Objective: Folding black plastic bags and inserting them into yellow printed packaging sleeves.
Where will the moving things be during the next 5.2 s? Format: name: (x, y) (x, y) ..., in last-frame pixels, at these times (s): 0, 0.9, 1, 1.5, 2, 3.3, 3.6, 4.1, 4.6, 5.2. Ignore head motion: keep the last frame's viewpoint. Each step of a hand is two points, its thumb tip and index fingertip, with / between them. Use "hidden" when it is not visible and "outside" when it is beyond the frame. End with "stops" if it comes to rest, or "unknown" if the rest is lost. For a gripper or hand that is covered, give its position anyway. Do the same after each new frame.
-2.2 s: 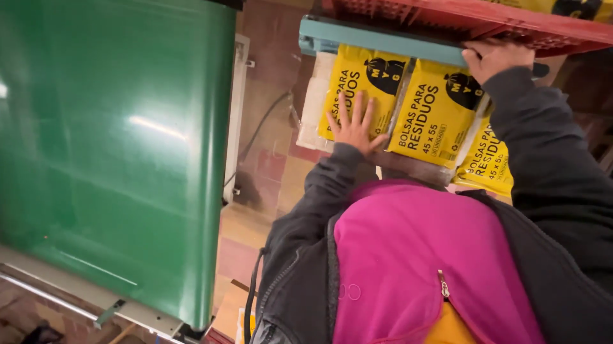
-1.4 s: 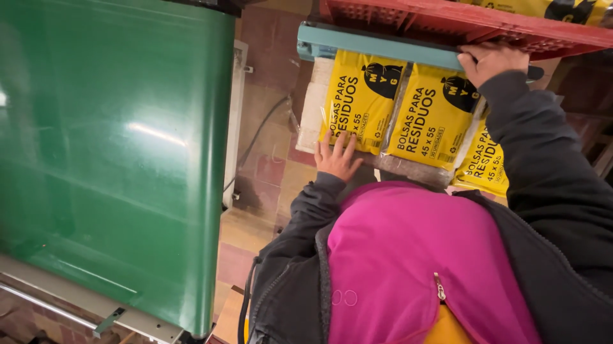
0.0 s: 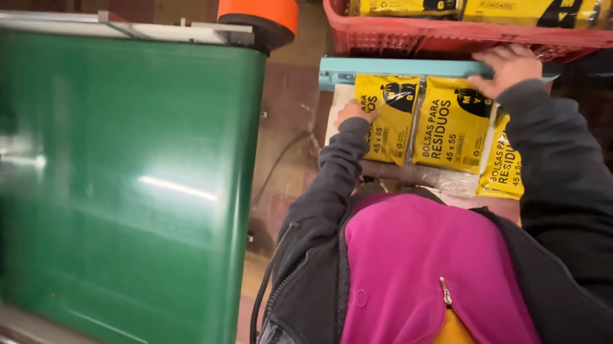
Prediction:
yellow pack of trash bags: (386, 118) (377, 139) (404, 133) (408, 3) hidden hidden hidden hidden hidden hidden
yellow pack of trash bags: (453, 124) (445, 129) (464, 126) outside hidden hidden hidden hidden hidden hidden
teal heat sealer: (433, 70) (380, 52) stops
stack of black plastic bags: hidden hidden (40, 169) (40, 169) (40, 169) (118, 203) (129, 195) (120, 229) (126, 232) (150, 229)
left hand: (379, 115)/(359, 107) (356, 136)/(360, 125) (385, 127)/(387, 114) (340, 173)/(315, 156) (260, 217)/(224, 218) (180, 225)/(185, 222) (174, 222)/(177, 224) (183, 219)/(184, 217) (195, 202)/(169, 196) (229, 234)/(230, 228)
right hand: (471, 75)/(480, 58) (451, 140)/(457, 120) (450, 146)/(456, 119) outside unknown

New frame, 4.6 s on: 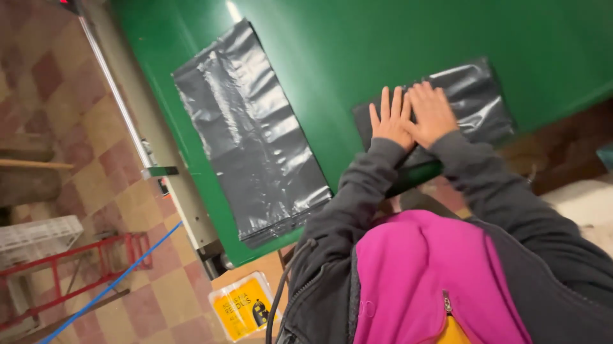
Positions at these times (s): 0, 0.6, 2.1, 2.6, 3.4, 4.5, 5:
stack of black plastic bags: (439, 107) (432, 122) (417, 124) stops
stack of black plastic bags: (251, 136) (251, 136) (259, 168) (244, 154) (249, 159) (284, 116) (282, 115)
left hand: (410, 120)/(404, 92) (419, 180)/(416, 174) (317, 227)/(289, 199) (302, 220)/(285, 204) (294, 211)/(288, 206) (241, 152)/(244, 164) (241, 153)/(245, 163)
right hand: (408, 123)/(417, 88) (426, 181)/(407, 169) (325, 213)/(303, 181) (313, 207)/(297, 192) (303, 179)/(285, 171) (271, 58)/(274, 36) (271, 67)/(269, 47)

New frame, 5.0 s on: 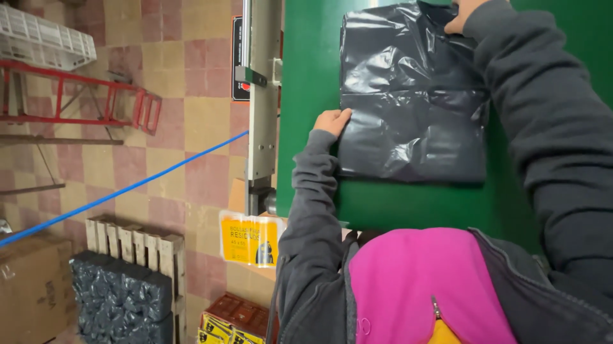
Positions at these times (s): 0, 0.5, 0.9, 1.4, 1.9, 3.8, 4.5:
stack of black plastic bags: (414, 94) (409, 147) (420, 145) (419, 147) (435, 177) hidden (459, 204)
yellow printed packaging sleeve: (251, 240) (251, 240) (251, 240) (251, 240) (251, 240) (246, 258) (383, 156)
left hand: (350, 111)/(343, 122) (344, 120)/(344, 118) (399, 138)/(396, 111) (376, 197)/(374, 185) (393, 141)/(409, 155) (247, 252)/(254, 249) (403, 166)/(395, 162)
right hand: (443, 32)/(457, 5) (445, 182)/(437, 172) (396, 147)/(415, 115) (400, 202)/(407, 168) (460, 202)/(457, 204) unknown

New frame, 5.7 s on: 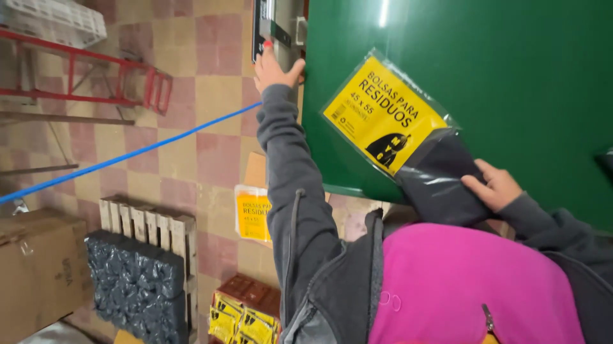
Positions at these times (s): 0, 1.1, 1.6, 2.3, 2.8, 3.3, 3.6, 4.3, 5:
stack of black plastic bags: (606, 164) (606, 164) (606, 164) (606, 164) outside outside (583, 175) (572, 173) (570, 159)
stack of black plastic bags: (443, 178) (445, 186) (433, 182) (458, 147) hidden hidden hidden hidden hidden
yellow printed packaging sleeve: (385, 115) (378, 111) (396, 107) (446, 120) (451, 91) (460, 103) stops
left hand: (303, 65)/(267, 45) (444, 132)/(443, 126) (387, 166)/(375, 164) (399, 153)/(398, 147) (504, 153)/(508, 127) outside (596, 177)/outside (556, 227)/(582, 198) (605, 78)/(607, 66)
right hand: (465, 179)/(466, 163) (453, 177)/(457, 160) (464, 145)/(465, 136) (505, 142)/(500, 156) outside outside outside outside outside

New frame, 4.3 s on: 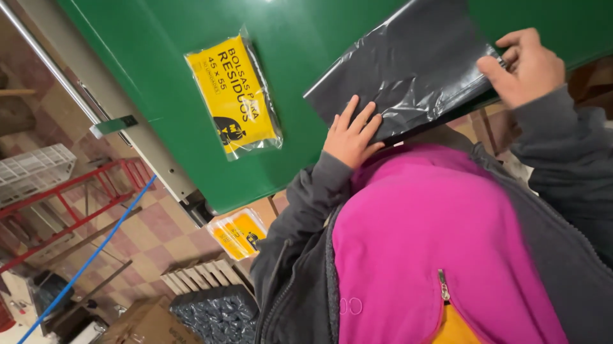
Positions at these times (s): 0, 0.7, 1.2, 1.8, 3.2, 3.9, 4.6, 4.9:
stack of black plastic bags: (407, 72) (389, 66) (384, 54) (389, 64) (411, 63) stops
left hand: (381, 148)/(378, 115) (294, 28)/(288, 17) (375, 163)/(378, 128) (340, 143)/(345, 129) (339, 126)/(324, 114) (336, 110)/(320, 104) (330, 110)/(326, 110) (336, 110)/(332, 111)
right hand: (481, 68)/(508, 51) (471, 84)/(492, 54) (460, 98)/(488, 73) (438, 121)/(416, 80) (336, 112)/(333, 108) (336, 94)/(331, 91) (347, 93)/(340, 93) (347, 111)/(344, 108)

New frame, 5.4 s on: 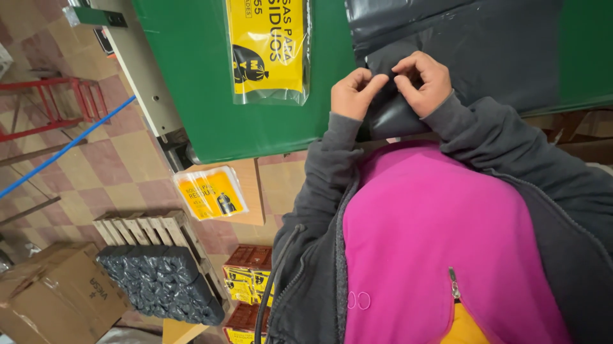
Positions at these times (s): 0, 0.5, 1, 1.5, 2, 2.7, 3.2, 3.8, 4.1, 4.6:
stack of black plastic bags: (458, 55) (455, 61) (449, 64) (449, 71) (447, 72) (455, 57) (456, 40) outside outside outside
left hand: (380, 77)/(373, 82) (386, 80)/(369, 83) (388, 83)/(382, 78) (384, 79)/(384, 74) (394, 102)/(385, 81) (385, 74)/(379, 65) (362, 59)/(383, 61) (355, 43)/(404, 58) (338, 44)/(397, 53) (332, 55)/(389, 58)
right hand: (398, 77)/(398, 71) (396, 75)/(400, 68) (388, 81)/(396, 74) (403, 71)/(405, 72) (397, 72)/(399, 73) (373, 131)/(378, 125) (375, 142)/(383, 134) (359, 168)/(357, 163) (361, 165)/(360, 163) (361, 167)/(361, 169)

